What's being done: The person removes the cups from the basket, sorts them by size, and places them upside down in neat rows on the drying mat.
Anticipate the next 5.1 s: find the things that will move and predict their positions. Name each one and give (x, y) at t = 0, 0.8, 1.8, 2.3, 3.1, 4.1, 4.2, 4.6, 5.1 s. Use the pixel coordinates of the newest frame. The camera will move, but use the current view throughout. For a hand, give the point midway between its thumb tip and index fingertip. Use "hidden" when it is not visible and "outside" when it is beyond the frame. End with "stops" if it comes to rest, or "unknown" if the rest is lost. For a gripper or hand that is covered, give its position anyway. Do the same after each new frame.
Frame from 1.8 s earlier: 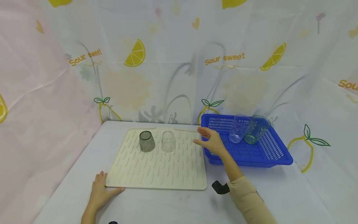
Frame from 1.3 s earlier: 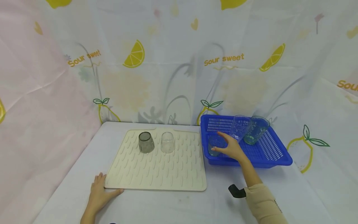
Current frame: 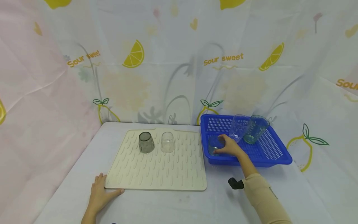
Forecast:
small light green glass: (216, 144) (218, 139) (217, 141) (215, 143) (207, 148) (193, 152) (192, 152) stops
left hand: (111, 184) (111, 183) (117, 172) (137, 164) (168, 152) (187, 153) stops
right hand: (213, 145) (218, 136) (217, 137) (214, 142) (205, 146) (191, 150) (190, 150) (190, 150) (187, 156)

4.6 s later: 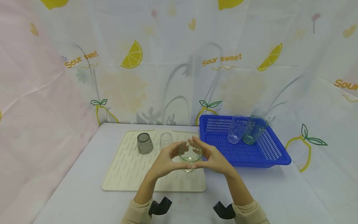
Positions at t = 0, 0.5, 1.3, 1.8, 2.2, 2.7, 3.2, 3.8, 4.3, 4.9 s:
small light green glass: (190, 155) (188, 154) (189, 153) (193, 150) (195, 148) (197, 141) (196, 137) (193, 134) (191, 134) (187, 134)
left hand: (186, 154) (185, 152) (182, 151) (185, 155) (180, 158) (151, 171) (122, 179) (107, 187) stops
right hand: (188, 152) (186, 157) (191, 159) (197, 149) (199, 145) (202, 137) (200, 133) (197, 130) (193, 129) (185, 130)

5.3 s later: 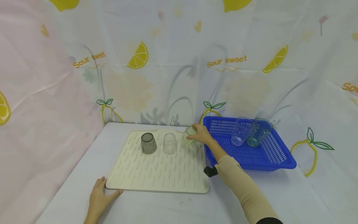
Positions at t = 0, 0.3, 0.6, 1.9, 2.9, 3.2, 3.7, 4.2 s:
right hand: (186, 131) (185, 133) (185, 135) (192, 132) (233, 124) (241, 124) (244, 124) (241, 123)

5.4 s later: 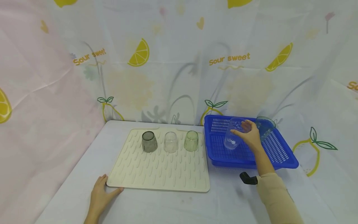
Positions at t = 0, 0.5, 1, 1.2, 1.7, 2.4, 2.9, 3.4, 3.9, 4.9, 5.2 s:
tall clear glass: (235, 133) (234, 131) (235, 131) (233, 132) (229, 134) (217, 140) (207, 145) (201, 148) (198, 151) (193, 155) (193, 155)
left hand: (111, 184) (111, 183) (113, 181) (117, 178) (134, 168) (159, 156) (177, 149) (190, 149) stops
right hand: (238, 125) (238, 122) (237, 121) (236, 122) (229, 126) (215, 133) (205, 138) (197, 143) (195, 145) (194, 152) (188, 164)

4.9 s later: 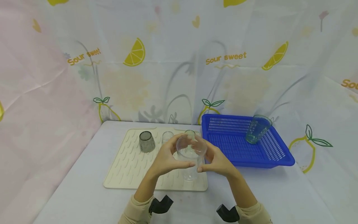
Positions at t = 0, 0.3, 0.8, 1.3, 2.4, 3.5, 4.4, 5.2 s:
left hand: (187, 149) (187, 148) (187, 148) (178, 150) (182, 164) (172, 164) (152, 172) (111, 184)
right hand: (192, 152) (186, 164) (185, 168) (198, 162) (206, 143) (187, 150) (185, 152) (193, 157)

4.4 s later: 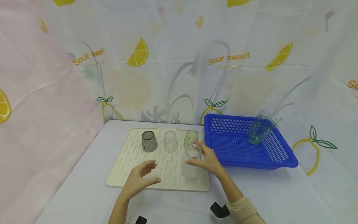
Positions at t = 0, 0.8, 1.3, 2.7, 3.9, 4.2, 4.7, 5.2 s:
tall teal glass: (261, 130) (261, 130) (261, 130) (261, 130) (259, 130) (259, 130) (256, 132) (250, 135)
left hand: (154, 171) (113, 182) stops
right hand: (187, 152) (195, 157) (210, 153) (263, 129) unknown

